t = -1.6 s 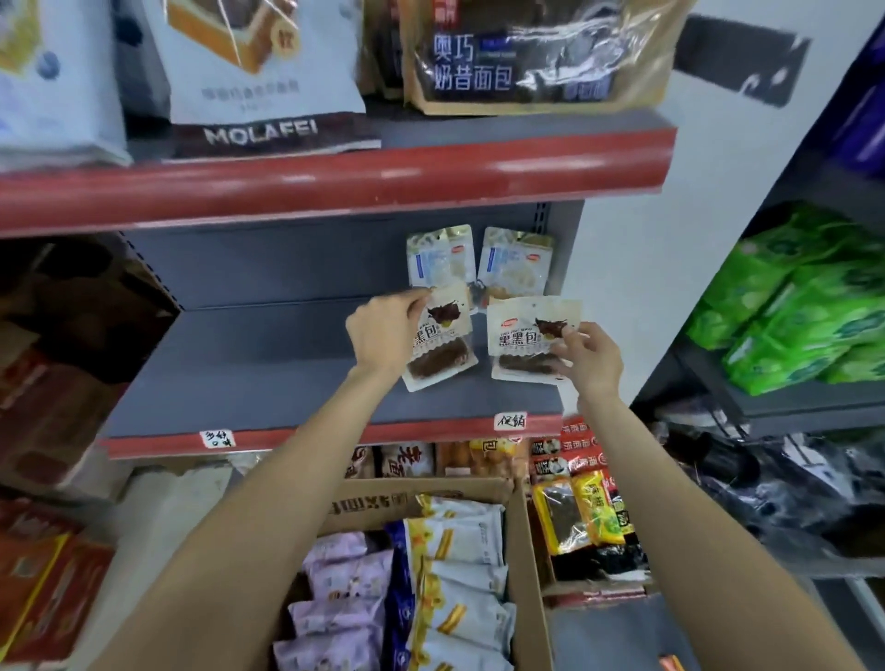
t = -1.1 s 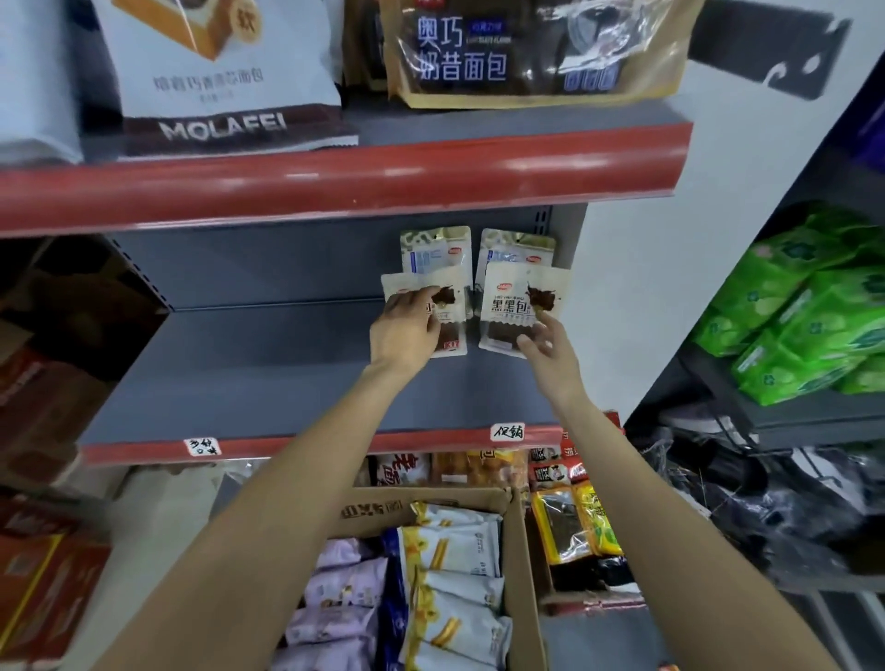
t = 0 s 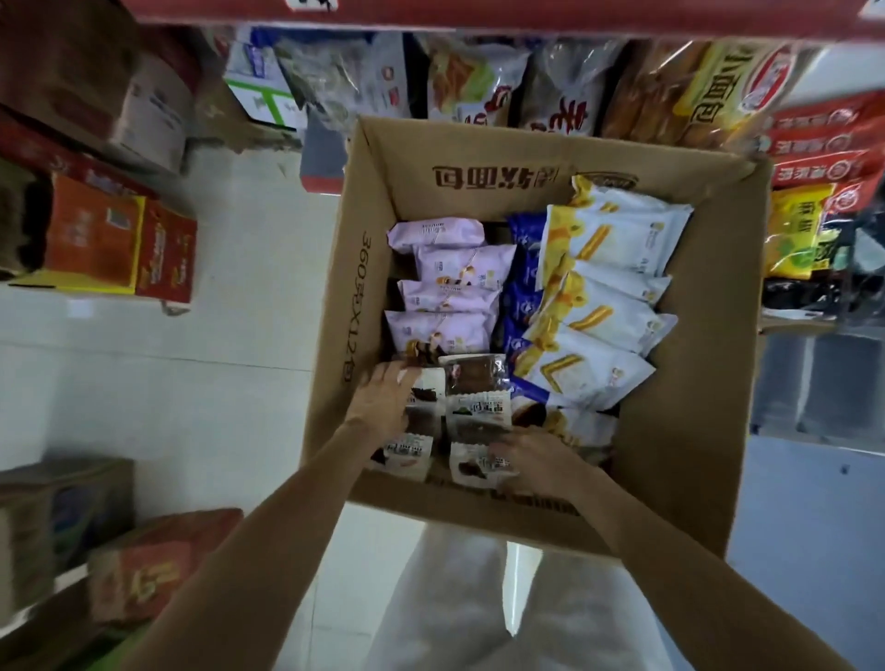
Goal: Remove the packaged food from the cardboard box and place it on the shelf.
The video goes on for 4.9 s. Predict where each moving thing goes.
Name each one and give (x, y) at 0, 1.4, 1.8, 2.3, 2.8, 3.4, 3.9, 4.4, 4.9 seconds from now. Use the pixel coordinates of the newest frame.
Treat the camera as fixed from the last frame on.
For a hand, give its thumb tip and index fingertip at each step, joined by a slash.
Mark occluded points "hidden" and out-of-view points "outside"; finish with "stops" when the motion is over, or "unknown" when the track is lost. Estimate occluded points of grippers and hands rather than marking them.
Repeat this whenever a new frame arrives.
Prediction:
white and brown bread packet: (419, 394) (633, 163) outside outside outside stops
white and brown bread packet: (480, 454) (801, 196) outside outside outside stops
white and brown bread packet: (402, 454) (402, 454) (402, 454) (402, 454) (402, 454) (402, 454) (412, 418) (409, 399) (522, 326)
white and brown bread packet: (476, 389) (476, 389) (476, 389) (476, 389) (476, 389) (476, 389) (470, 392) (459, 381) (672, 346)
left hand: (404, 412)/(417, 363) (668, 72)/(648, 70) unknown
right hand: (495, 482)/(490, 447) outside unknown

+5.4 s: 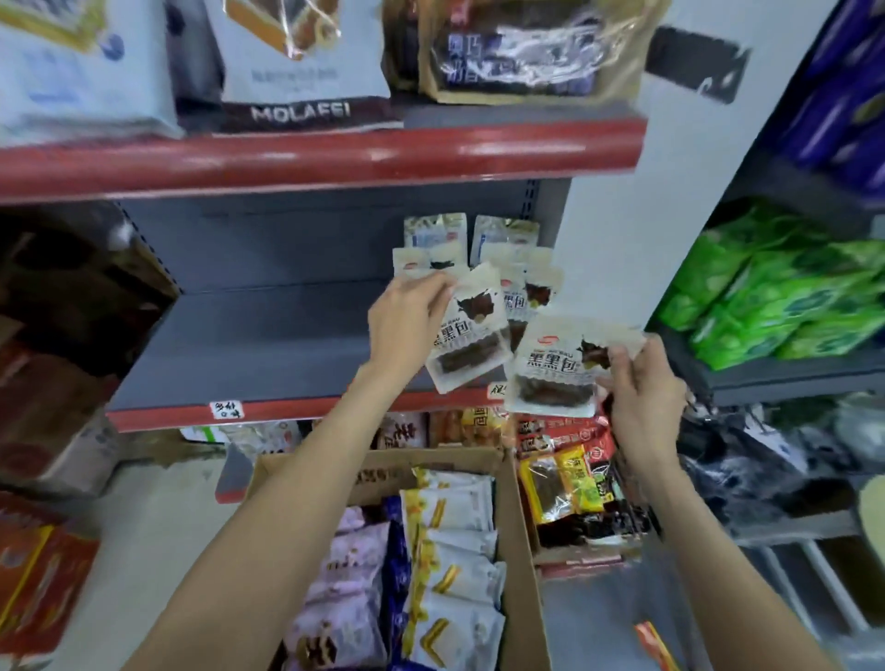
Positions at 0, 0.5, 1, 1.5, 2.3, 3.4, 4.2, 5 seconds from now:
white and brown bread packet: (567, 367) (538, 328) (526, 332) stops
purple mousse bread packet: (339, 592) (339, 592) (339, 592) (339, 592) (339, 592) (401, 521) (389, 486) (305, 322)
purple mousse bread packet: (336, 632) (336, 632) (336, 632) (337, 629) (338, 623) (351, 612) (285, 519) (236, 355)
left hand: (448, 285)/(451, 285) (444, 309)/(433, 322) (441, 327)/(438, 288) (379, 475)/(380, 467) (311, 626)/(311, 592) (326, 618)/(320, 581) (255, 521)/(247, 539) (209, 362)/(201, 366)
right hand: (615, 345)/(617, 348) (576, 296)/(580, 294) (529, 372)/(556, 329) (484, 497)/(471, 484) (374, 602)/(366, 580) (409, 539)/(428, 521) (412, 508)/(427, 466) (311, 301)/(320, 268)

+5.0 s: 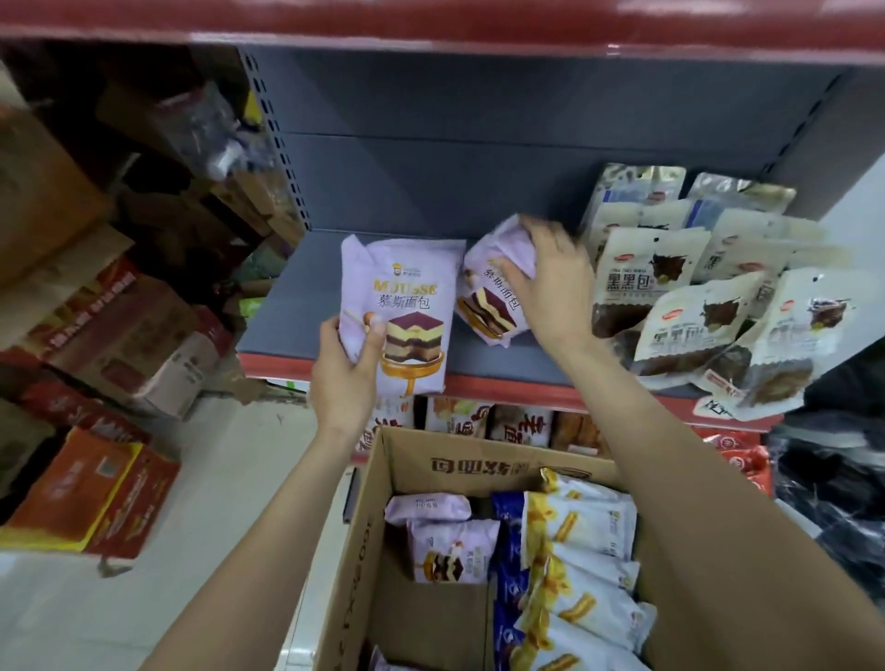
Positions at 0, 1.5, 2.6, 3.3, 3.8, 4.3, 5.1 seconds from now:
purple mousse bread packet: (495, 284) (547, 167) stops
purple mousse bread packet: (401, 313) (527, 230) hidden hidden (528, 193) stops
purple mousse bread packet: (452, 551) (452, 551) (451, 549) (481, 554) (553, 424) (517, 265) (515, 220)
purple mousse bread packet: (427, 508) (427, 508) (434, 502) (466, 487) (438, 361) (399, 294) (549, 289)
left hand: (379, 317)/(359, 320) (490, 239)/(469, 212) (433, 520)/(432, 489) (452, 500)/(434, 472) (412, 369)/(377, 330) (365, 288)/(333, 264) (525, 277)/(502, 251)
right hand: (505, 257)/(524, 214) (527, 292)/(549, 253) (473, 542)/(476, 511) (500, 546)/(504, 519) (581, 396)/(590, 371) (540, 240)/(526, 199) (536, 360)/(566, 309)

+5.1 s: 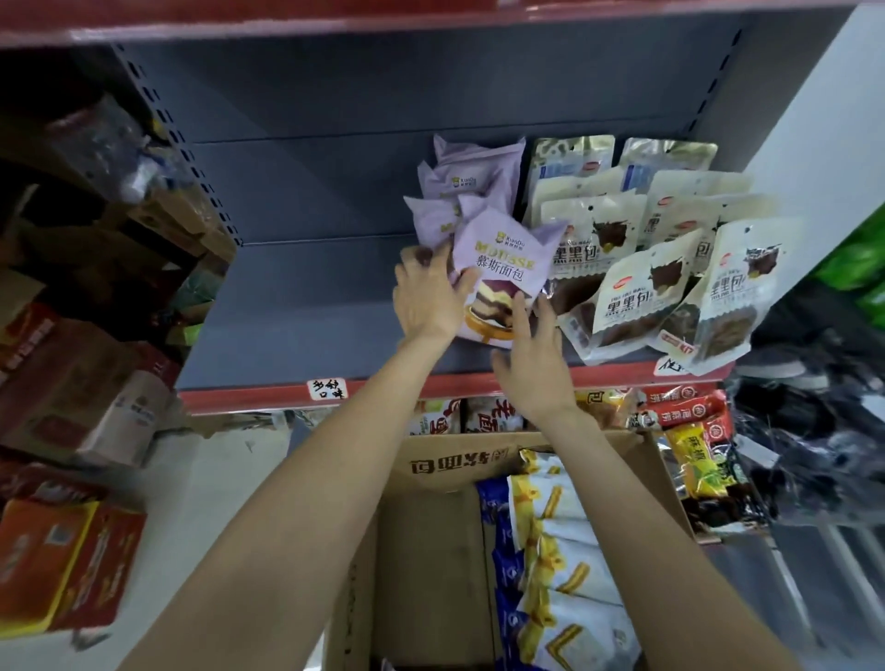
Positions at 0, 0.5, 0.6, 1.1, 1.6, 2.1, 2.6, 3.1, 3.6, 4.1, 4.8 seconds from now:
purple mousse bread packet: (501, 274) (445, 244) stops
purple mousse bread packet: outside outside outside outside outside (461, 617) (428, 554) (484, 298) (509, 293) stops
white and yellow bread packet: outside outside outside outside outside outside (613, 624) (628, 505) (612, 480) (532, 487) (265, 336)
left hand: (474, 267)/(446, 242) (445, 539)/(450, 527) (451, 606)/(456, 580) outside/(447, 661) outside (460, 613)/(426, 585) (411, 522)/(382, 509) (471, 271)/(439, 265) (514, 339)/(459, 292) (501, 487)/(471, 428) (253, 393)/(195, 364)
right hand: (498, 349)/(519, 293) (504, 561)/(494, 549) (505, 612)/(496, 600) outside/(499, 655) outside outside (661, 588)/(655, 588) (674, 481)/(662, 482) (669, 435)/(654, 439) (583, 389)/(569, 369) (322, 349)/(362, 325)

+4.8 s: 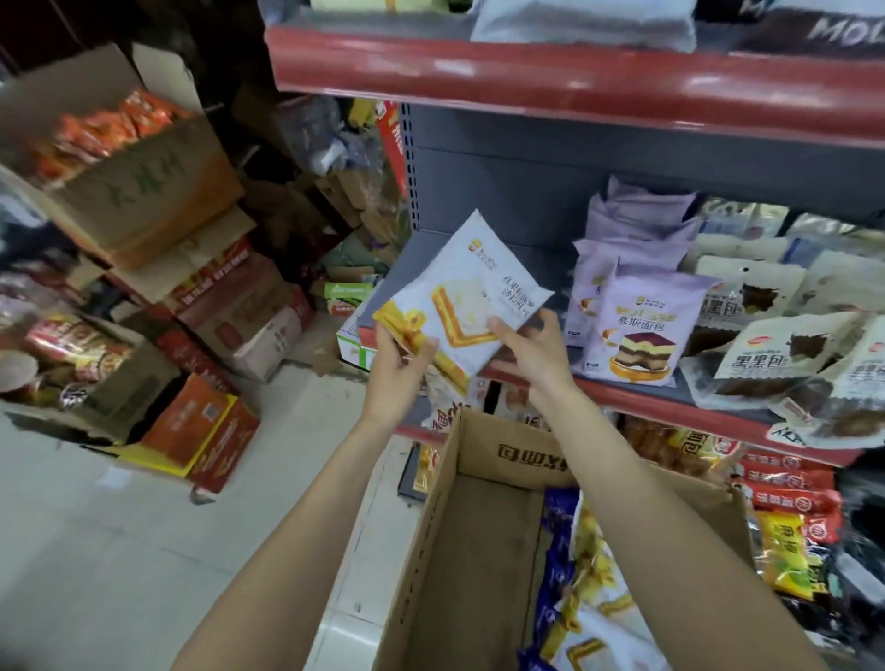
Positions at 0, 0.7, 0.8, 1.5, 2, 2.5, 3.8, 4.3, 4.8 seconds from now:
white and yellow bread packet: (463, 300) (524, 223) (526, 220) (526, 208) stops
white and yellow bread packet: hidden hidden hidden hidden (650, 607) (638, 609) (489, 470) (439, 336) (477, 240)
white and yellow bread packet: (612, 652) (612, 652) (612, 652) (612, 652) (608, 651) (594, 653) (588, 533) (572, 386) (516, 305)
left hand: (442, 337)/(402, 307) (447, 302)/(438, 279) (448, 300)/(440, 277) (545, 428)/(550, 430) (623, 604)/(637, 567) (618, 627)/(623, 564) (472, 476)/(454, 449) (423, 341)/(412, 315) (462, 235)/(459, 216)
right hand: (490, 322)/(518, 313) (546, 233)/(578, 196) (538, 234)/(578, 200) (581, 480)/(578, 481) (643, 661)/(674, 650) (603, 647)/(642, 666) (623, 536)/(618, 527) (618, 388)/(618, 384) (556, 295)/(558, 297)

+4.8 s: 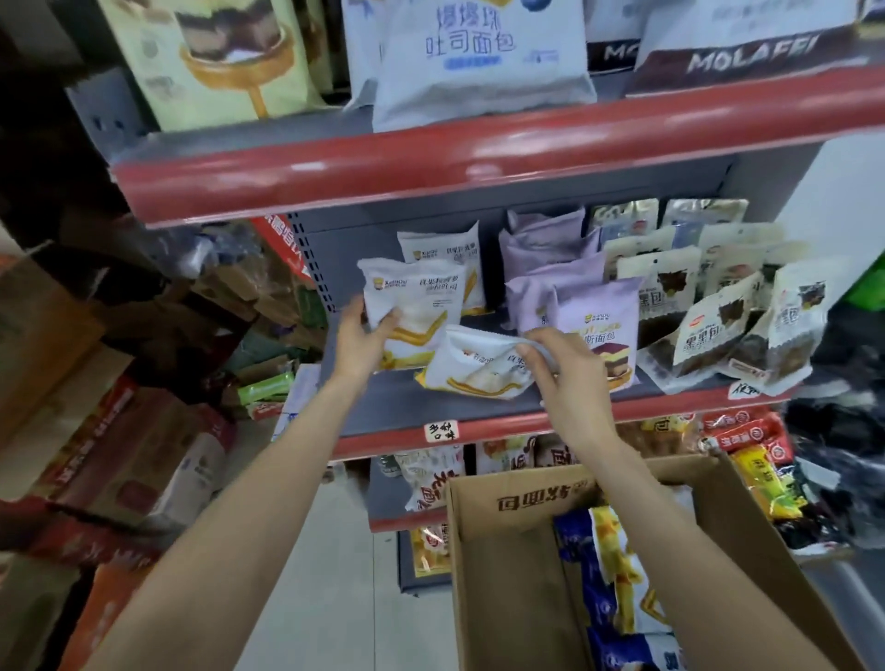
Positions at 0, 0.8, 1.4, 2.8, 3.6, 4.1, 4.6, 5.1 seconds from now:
white and yellow bread packet: (413, 310) (427, 272) stops
white and yellow bread packet: (480, 364) (436, 310) (446, 280) stops
white and yellow bread packet: (657, 525) (657, 525) (657, 525) (659, 532) (544, 524) (449, 330) (409, 303) (429, 299)
white and yellow bread packet: (673, 570) (673, 570) (673, 570) (665, 570) (628, 557) (525, 437) (455, 340) (465, 349)
left hand: (398, 310)/(386, 292) (391, 313)/(380, 291) (444, 355)/(446, 336) (653, 571)/(634, 519) (517, 537)/(500, 518) (431, 358)/(416, 340) (405, 329)/(404, 323) (443, 389)/(443, 369)
right hand: (522, 345)/(522, 345) (472, 282)/(459, 261) (508, 398)/(498, 373) (653, 571)/(701, 592) (648, 569)/(659, 541) (548, 442)/(558, 412) (493, 346)/(487, 316) (552, 440)/(549, 415)

